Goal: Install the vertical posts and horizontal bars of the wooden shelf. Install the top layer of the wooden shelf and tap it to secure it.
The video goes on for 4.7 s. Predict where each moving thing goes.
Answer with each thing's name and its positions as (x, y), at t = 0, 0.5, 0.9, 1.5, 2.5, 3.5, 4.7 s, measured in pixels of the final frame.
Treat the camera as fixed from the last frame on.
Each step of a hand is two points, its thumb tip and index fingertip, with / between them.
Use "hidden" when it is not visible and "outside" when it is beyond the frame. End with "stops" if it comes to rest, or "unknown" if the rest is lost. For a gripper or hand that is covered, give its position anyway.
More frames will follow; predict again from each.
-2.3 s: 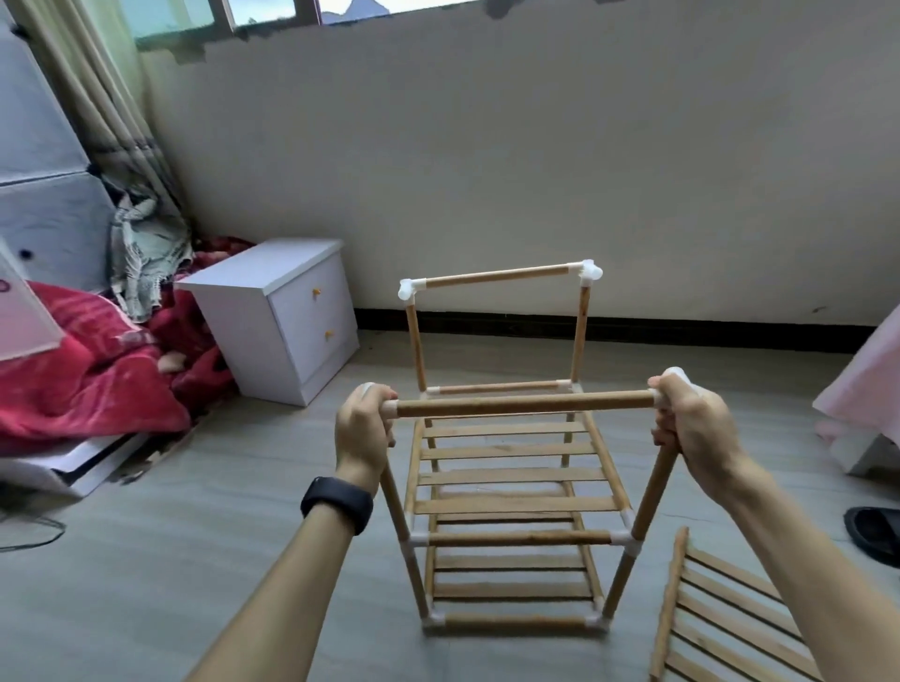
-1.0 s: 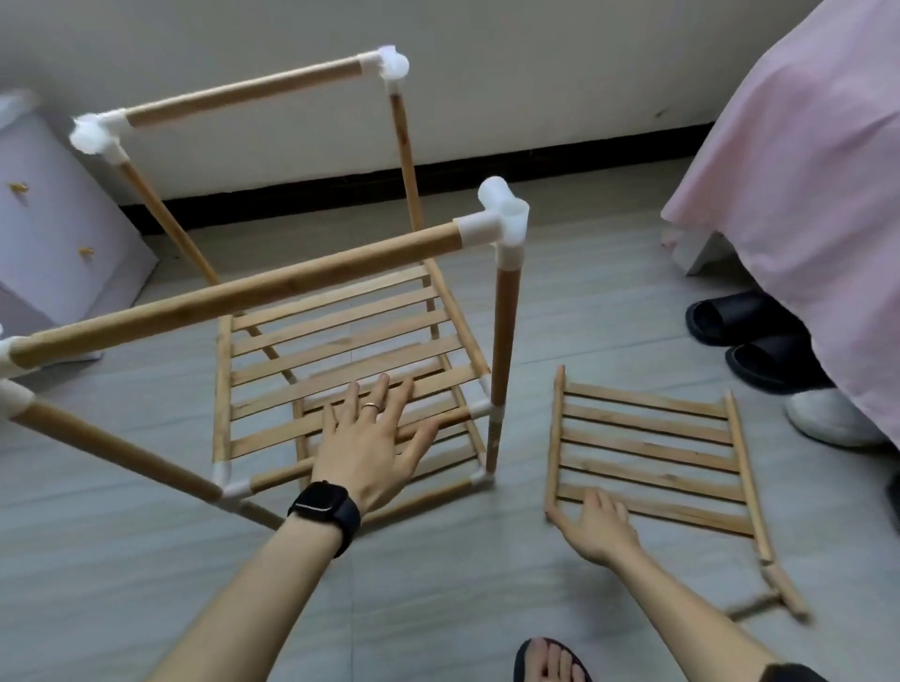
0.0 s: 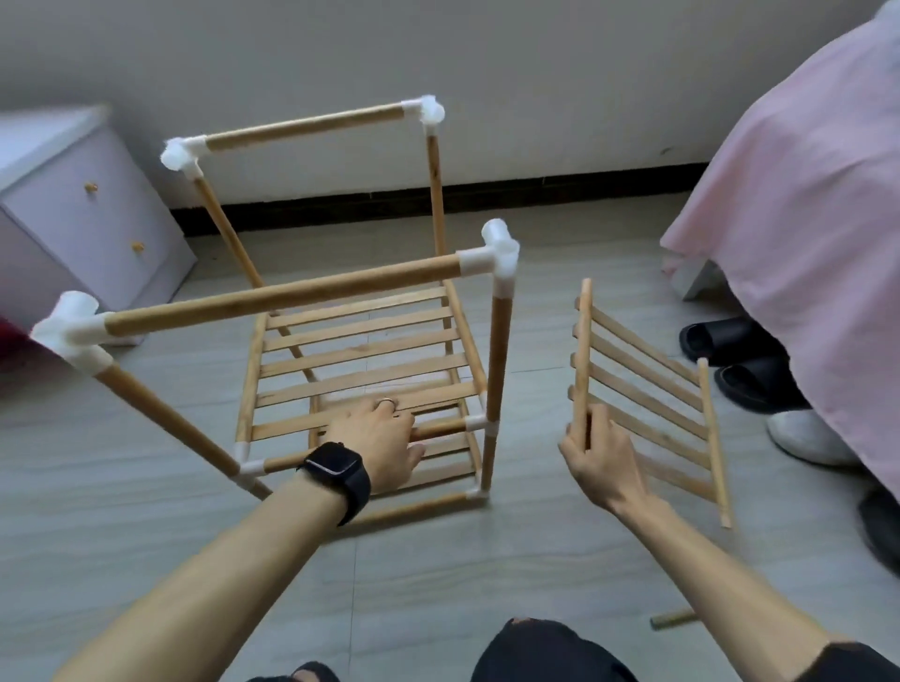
slatted wooden shelf panel: (647, 401) outside outside outside (213, 118) (240, 166) (224, 137)
left hand: (429, 437)/(411, 418) (542, 239)/(505, 182) outside outside (99, 257)/(136, 275) (83, 253)/(101, 282) (212, 310)/(189, 239)
right hand: (561, 434)/(571, 426) (508, 395)/(519, 363) (458, 252)/(502, 147) outside/(506, 63) (462, 153)/(451, 170) (472, 209)/(464, 222) (419, 278)/(412, 214)

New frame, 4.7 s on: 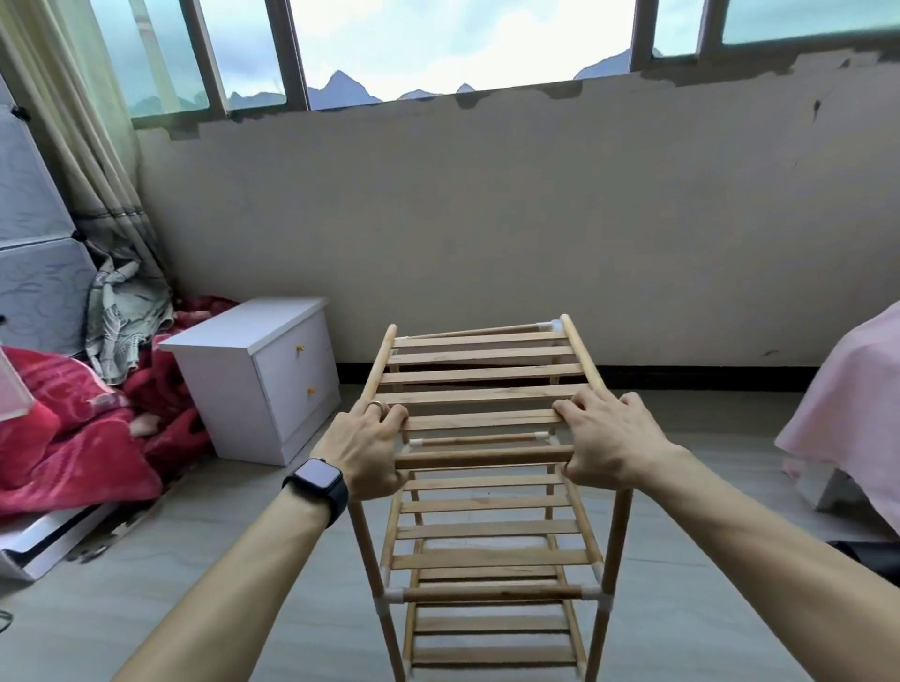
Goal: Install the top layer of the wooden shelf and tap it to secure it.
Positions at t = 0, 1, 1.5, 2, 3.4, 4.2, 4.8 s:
wooden shelf frame with white connectors: (489, 513) (484, 519) (483, 516) (484, 516) (461, 550) (457, 533) (434, 527)
slatted wooden shelf panel: (481, 377) (473, 383) (476, 382) (477, 382) (452, 421) (452, 415) (430, 412)
left hand: (412, 459)/(407, 410) (400, 445)/(397, 423) (403, 452)/(403, 413) (396, 452)/(398, 425) (592, 491)/(592, 456) (569, 483)/(558, 472) (537, 477)/(534, 459)
right hand: (558, 457)/(552, 409) (561, 449)/(554, 417) (559, 451)/(557, 425) (562, 448)/(559, 430) (591, 448)/(578, 483) (602, 429)/(590, 479) (567, 422)/(556, 479)

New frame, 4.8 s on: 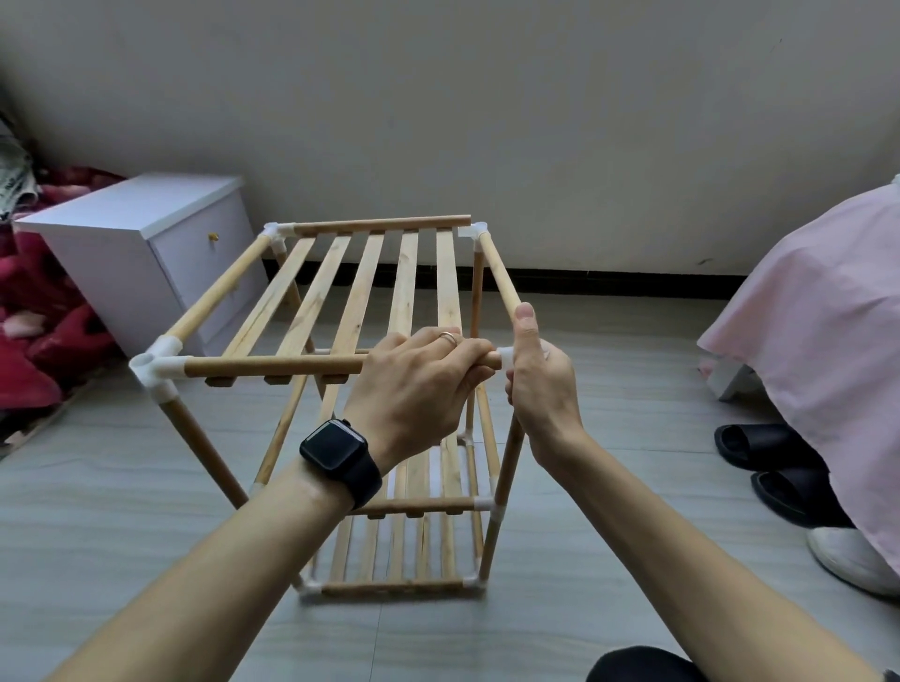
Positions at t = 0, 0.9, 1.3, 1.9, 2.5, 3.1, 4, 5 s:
wooden shelf frame with white connectors: (368, 422) (357, 434) (365, 427) (321, 435) (314, 437) (310, 444) (315, 438) (326, 420)
slatted wooden shelf panel: (359, 293) (334, 286) (321, 296) (309, 287) (306, 294) (301, 297) (302, 292) (320, 291)
left hand: (481, 365)/(479, 348) (353, 336)/(327, 336) (431, 344)/(410, 342) (469, 383)/(420, 374) (467, 382)/(413, 374) (467, 387)/(409, 379) (459, 388)/(399, 378) (442, 375)/(391, 374)
right hand: (518, 305)/(501, 367) (373, 400)/(348, 427) (526, 284)/(498, 308) (434, 334)/(421, 370) (430, 329)/(423, 367) (437, 344)/(424, 368) (437, 360)/(406, 364) (439, 348)/(399, 354)

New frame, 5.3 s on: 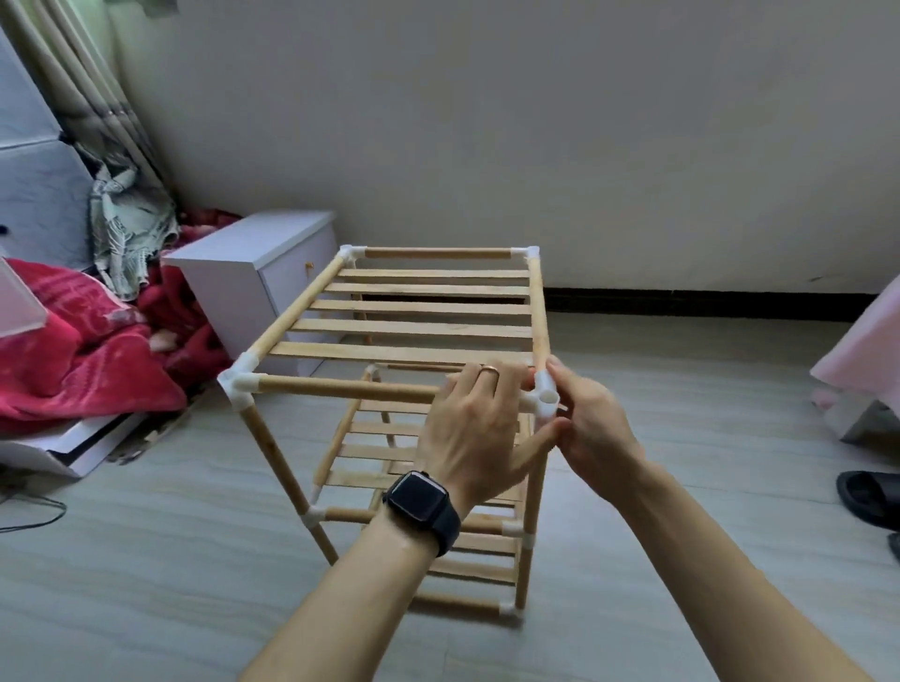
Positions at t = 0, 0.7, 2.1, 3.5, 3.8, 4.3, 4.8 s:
wooden shelf frame with white connectors: (415, 443) (443, 457) (439, 439) (457, 420) (464, 437) (464, 444) (491, 415)
slatted wooden shelf panel: (419, 312) (427, 316) (435, 306) (452, 308) (455, 319) (458, 331) (495, 296)
left hand: (562, 414)/(520, 376) (370, 413)/(354, 358) (360, 373)/(352, 350) (357, 342)/(336, 348) (356, 353)/(330, 351) (403, 334)/(375, 300) (501, 335)/(486, 320)
right hand: (549, 356)/(513, 378) (510, 403)/(513, 343) (527, 367)/(527, 358) (580, 337)/(578, 342) (579, 358)/(587, 334) (522, 321)/(566, 266) (557, 297)/(599, 252)

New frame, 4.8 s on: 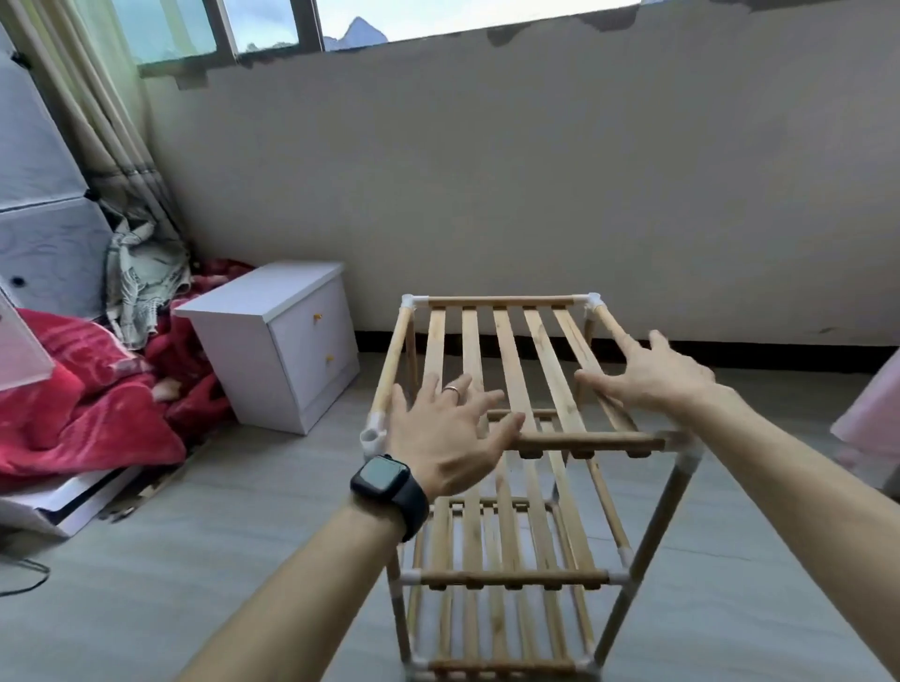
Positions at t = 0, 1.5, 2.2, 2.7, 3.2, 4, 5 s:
wooden shelf frame with white connectors: (506, 489) (504, 463) stops
slatted wooden shelf panel: (509, 363) hidden (500, 343) stops
small wooden mallet: hidden outside (765, 535) (671, 419) (602, 409) (699, 395) (758, 344)
left hand: (520, 414)/(502, 390) outside (768, 481)/(762, 471) (673, 373)/(649, 377) (583, 360)/(577, 385) (559, 405)/(552, 388) (567, 406)/(549, 401)
right hand: (573, 367)/(614, 320) outside (765, 615)/(742, 593) (683, 490)/(668, 541) (617, 472)/(620, 530) (776, 428)/(768, 440) (802, 414)/(818, 453)

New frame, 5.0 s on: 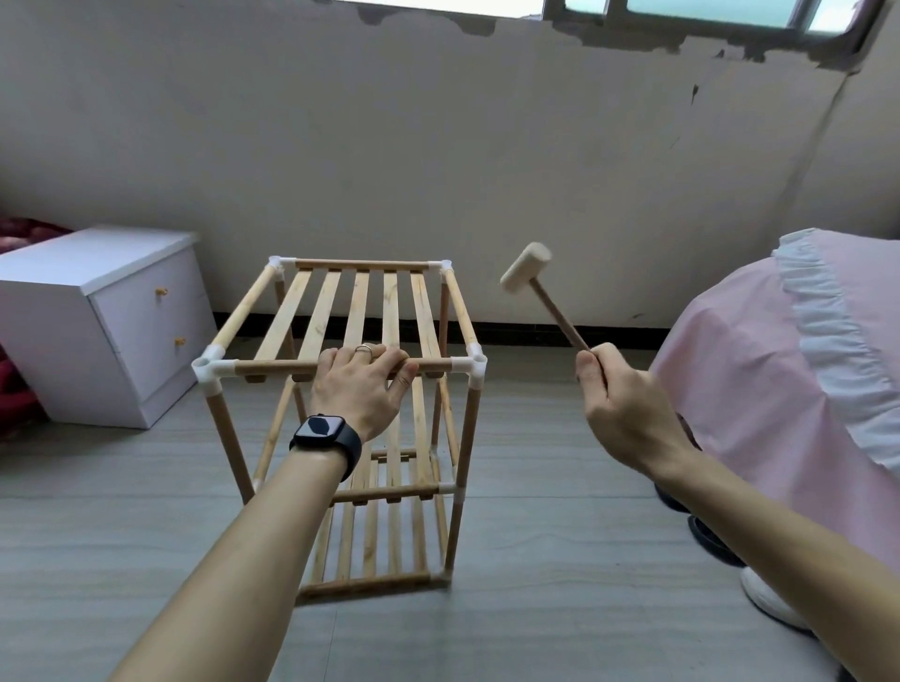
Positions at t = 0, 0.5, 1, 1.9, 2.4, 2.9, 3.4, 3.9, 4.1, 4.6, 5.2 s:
wooden shelf frame with white connectors: (363, 429) (363, 429) (363, 429) (363, 429) (363, 429) (363, 429) (363, 429) (363, 429) (363, 429) (362, 430) (378, 463)
slatted wooden shelf panel: (356, 312) (356, 312) (356, 312) (356, 312) (356, 312) (356, 312) (356, 312) (356, 312) (356, 312) (359, 317) (361, 338)
small wooden mallet: (551, 305) (528, 305) (534, 293) (494, 279) (489, 303) (550, 324) (511, 369) (542, 318) (520, 361) (573, 340) (456, 311)
left hand: (412, 366)/(401, 364) (411, 366)/(402, 365) (411, 366)/(400, 367) (409, 364)/(403, 376) (412, 363)/(404, 375) (409, 364)/(402, 371) (411, 364)/(402, 373) (409, 365)/(401, 375) (410, 365)/(401, 376) (488, 353)/(447, 353) (351, 444)/(342, 433)
right hand: (577, 358)/(587, 387) (573, 346)/(583, 372) (573, 238)/(558, 263) (492, 199)/(502, 232) (489, 235)/(485, 276) (557, 363)/(548, 387) (562, 390)/(564, 421) (598, 347)/(596, 379) (575, 373)/(584, 403) (613, 383)/(591, 418) (490, 349)/(483, 375)

